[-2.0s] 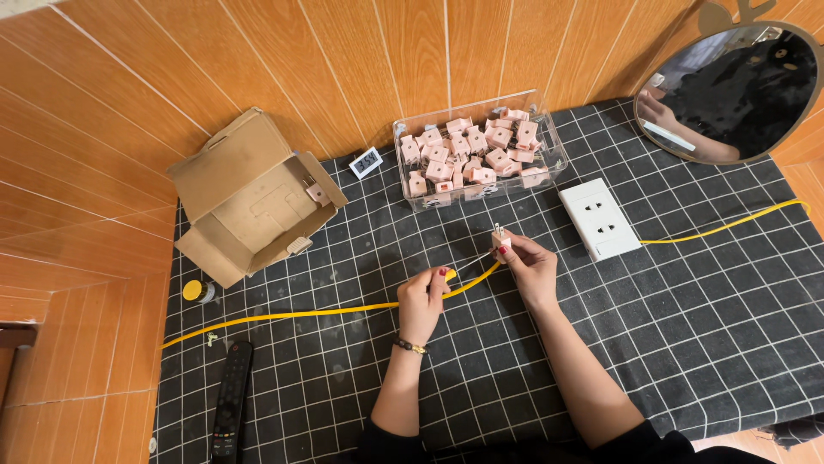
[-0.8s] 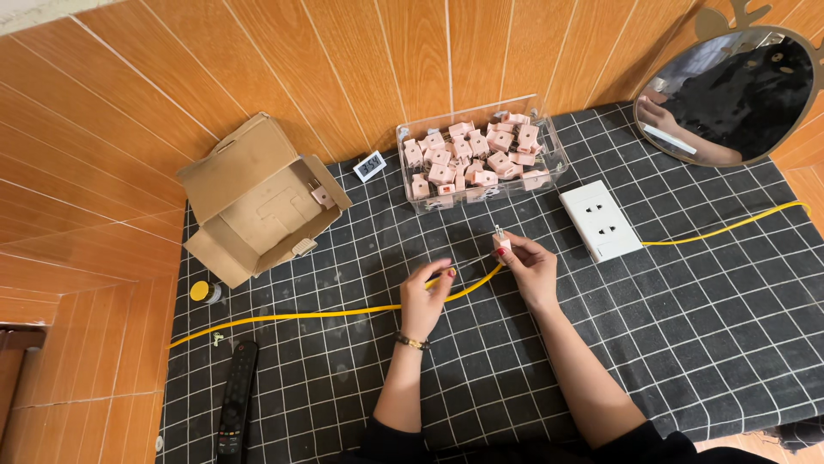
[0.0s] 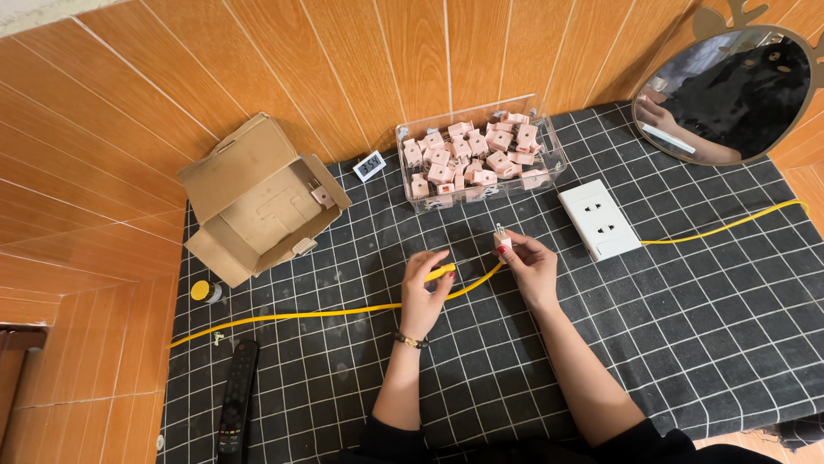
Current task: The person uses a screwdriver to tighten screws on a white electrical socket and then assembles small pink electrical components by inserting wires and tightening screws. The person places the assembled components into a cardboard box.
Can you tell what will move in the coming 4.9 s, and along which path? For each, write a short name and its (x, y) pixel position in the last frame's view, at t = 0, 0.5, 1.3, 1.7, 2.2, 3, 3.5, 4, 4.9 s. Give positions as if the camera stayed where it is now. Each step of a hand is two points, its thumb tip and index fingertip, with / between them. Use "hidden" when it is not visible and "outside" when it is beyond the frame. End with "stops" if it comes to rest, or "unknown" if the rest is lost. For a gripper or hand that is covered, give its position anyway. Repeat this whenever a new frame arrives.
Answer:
yellow and blue screwdriver: (451, 268) (451, 269) (452, 268) (452, 268) (452, 268) (455, 277) (452, 268) (474, 289) (476, 292)
pink plug cover half: (501, 244) (501, 244) (499, 244) (500, 245) (502, 247) (506, 250) (412, 242) stops
pink plug base half: (506, 241) (506, 240) (505, 241) (506, 241) (508, 242) (513, 241) (516, 237) (525, 236) (532, 228)
left hand: (448, 272)/(446, 252) (446, 272)/(449, 259) (447, 274)/(448, 254) (446, 275)/(449, 255) (447, 274)/(451, 258) (444, 270)/(451, 272) (443, 267)/(448, 262) (465, 292)/(465, 283) (472, 292)/(470, 283)
right hand: (495, 247)/(503, 230) (496, 247)/(503, 230) (494, 246)/(502, 230) (495, 246)/(502, 230) (494, 247)/(504, 230) (501, 242)/(507, 233) (506, 239)/(512, 230) (520, 235)/(522, 224) (500, 249)/(503, 237)

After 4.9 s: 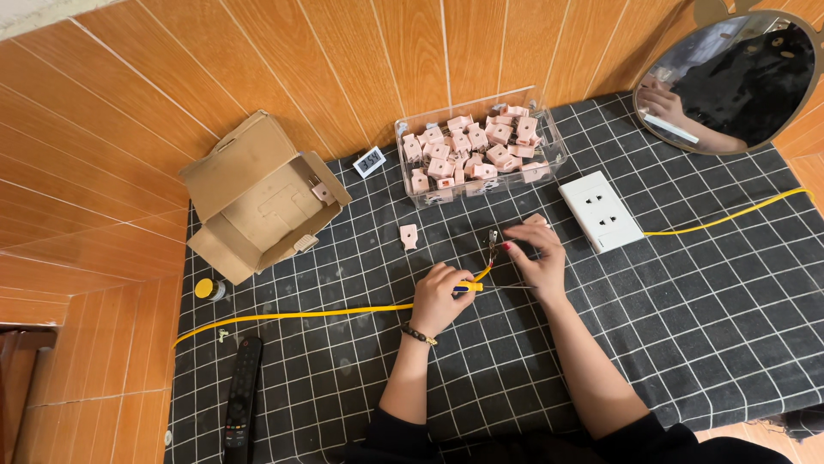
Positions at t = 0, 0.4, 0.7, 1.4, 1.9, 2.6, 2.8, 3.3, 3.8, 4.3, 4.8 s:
yellow and blue screwdriver: (478, 287) (478, 291) (469, 276) (445, 265) (445, 268) (445, 271) (444, 268) (453, 281) (385, 267) (454, 292) (450, 290)
yellow cable: (332, 312) (333, 311) (333, 310) (332, 311) (332, 311) (331, 309) (332, 310) (327, 308) (281, 302) stops
small metal plug pin: hidden (497, 246) (496, 249) (497, 249) (496, 249) (494, 248) (495, 248) (508, 243) (507, 243) (473, 265) (466, 272)
left hand: (473, 287)/(471, 278) (475, 289)/(474, 280) (477, 287)/(463, 260) (438, 268)/(445, 259) (445, 271)/(447, 259) (438, 264)/(444, 271) (443, 266)/(443, 264) (453, 284)/(452, 276) (384, 259)/(379, 252) (457, 281)/(473, 262) (460, 275)/(465, 265)
right hand: (501, 243)/(504, 231) (497, 243)/(493, 242) (501, 239)/(497, 240) (500, 240)/(497, 238) (495, 246)/(494, 240) (496, 246)/(496, 240) (497, 241)/(495, 239) (514, 233)/(507, 236) (513, 232)/(507, 236) (471, 268)/(468, 264) (470, 267)/(462, 277)

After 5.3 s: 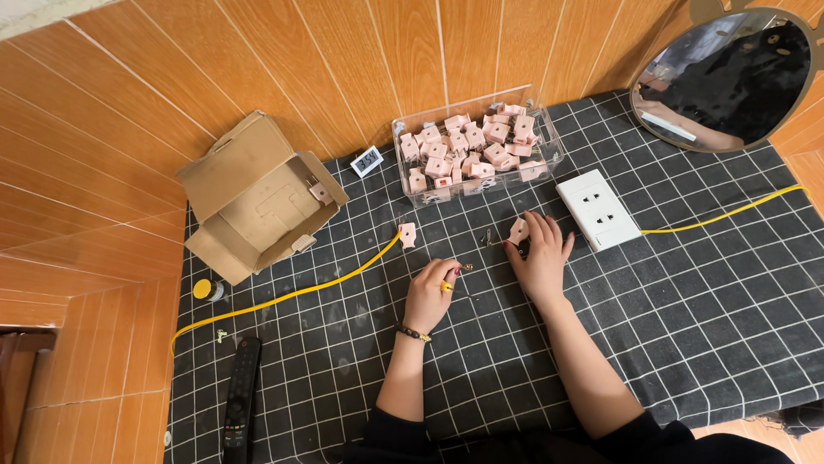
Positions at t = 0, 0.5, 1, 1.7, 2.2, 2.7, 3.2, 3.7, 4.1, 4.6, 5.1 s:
yellow and blue screwdriver: (447, 286) (437, 285) (438, 293) (440, 294) (442, 292) (444, 293) (445, 292) (438, 284) (431, 254) (448, 258) (449, 259)
pink plug base half: (519, 231) (498, 237) (478, 265) (475, 269) (476, 270) (476, 273) (471, 276) (474, 269) (501, 239) stops
left hand: (455, 269)/(460, 268) (446, 265)/(452, 262) (450, 268)/(456, 265) (450, 269)/(457, 267) (452, 270)/(458, 268) (452, 271)/(459, 269) (451, 272)/(461, 270) (449, 265)/(449, 255) (436, 261)/(426, 250) (444, 262)/(444, 257) (442, 261)/(443, 255)
right hand: (506, 245)/(526, 213) (520, 230)/(496, 220) (468, 267)/(463, 260) (463, 273)/(462, 262) (465, 270)/(464, 263) (466, 275)/(464, 270) (468, 277)/(461, 270) (473, 268)/(467, 261) (502, 238)/(501, 229) stops

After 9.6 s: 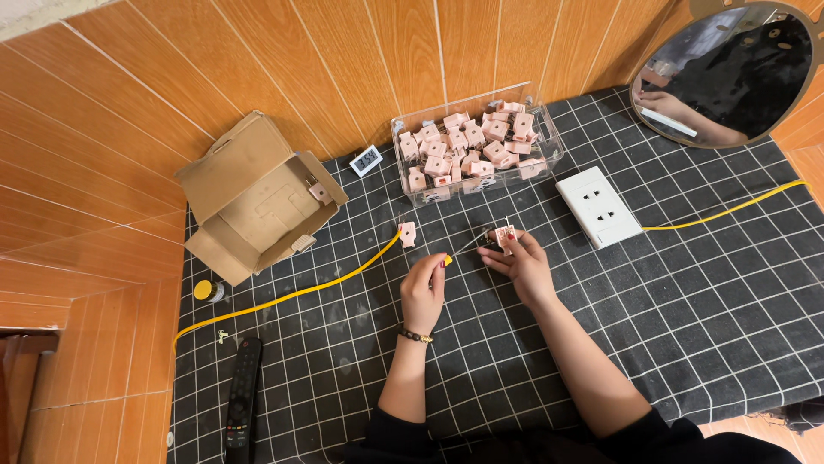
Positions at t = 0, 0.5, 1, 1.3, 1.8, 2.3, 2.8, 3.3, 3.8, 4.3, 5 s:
yellow and blue screwdriver: (448, 259) (433, 255) (426, 275) (428, 277) (424, 282) (428, 286) (433, 287) stops
pink plug base half: (505, 236) (504, 237) (478, 260) (477, 261) (475, 261) (476, 268) stops
left hand: (440, 262)/(447, 255) (447, 260)/(437, 249) (445, 260)/(449, 256) (446, 260)/(450, 257) (447, 262)/(448, 258) (453, 265)/(454, 264) stops
right hand: (506, 236)/(500, 231) (510, 235)/(500, 233) (481, 256)/(466, 254) (479, 255)/(465, 254) (475, 258)/(466, 256) (472, 260)/(467, 265) (468, 264)/(465, 269) (469, 264)/(466, 270) (469, 262)/(465, 269) (469, 262)/(464, 266) (467, 274)/(465, 270)

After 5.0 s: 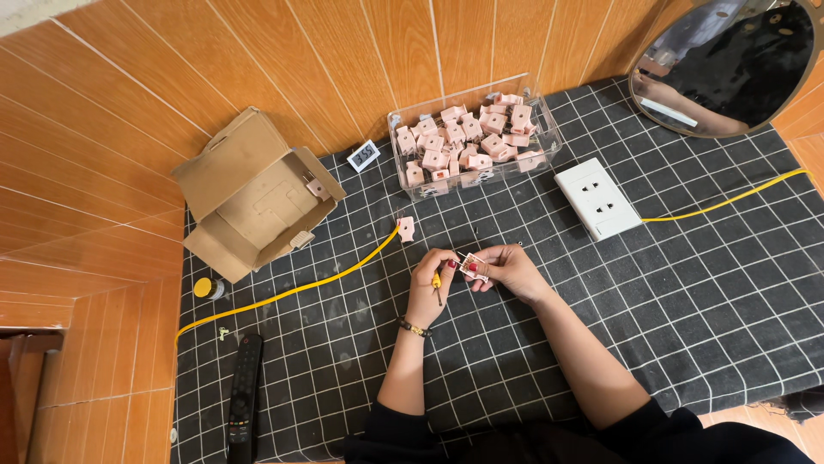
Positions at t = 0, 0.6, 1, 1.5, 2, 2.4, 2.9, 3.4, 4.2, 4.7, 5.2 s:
yellow and blue screwdriver: (436, 281) (436, 282) (431, 270) (433, 247) (449, 250) stops
pink plug base half: (472, 267) (473, 274) (479, 261) (504, 233) stops
small metal plug pin: hidden hidden (475, 242) hidden hidden hidden (511, 215) (510, 214) stops
small metal plug pin: hidden hidden (466, 247) hidden hidden hidden (502, 216) stops
left hand: (453, 257)/(458, 259) (452, 258)/(460, 260) (451, 257)/(446, 248) (438, 254)/(432, 235) (452, 259)/(445, 248) stops
right hand: (466, 268)/(464, 264) (464, 274)/(462, 275) (472, 258)/(468, 258) (501, 225)/(497, 227) (504, 223)/(502, 223) (503, 223)/(501, 224) (503, 223)/(500, 224) (502, 224)/(501, 224) (497, 227)/(497, 224) stops

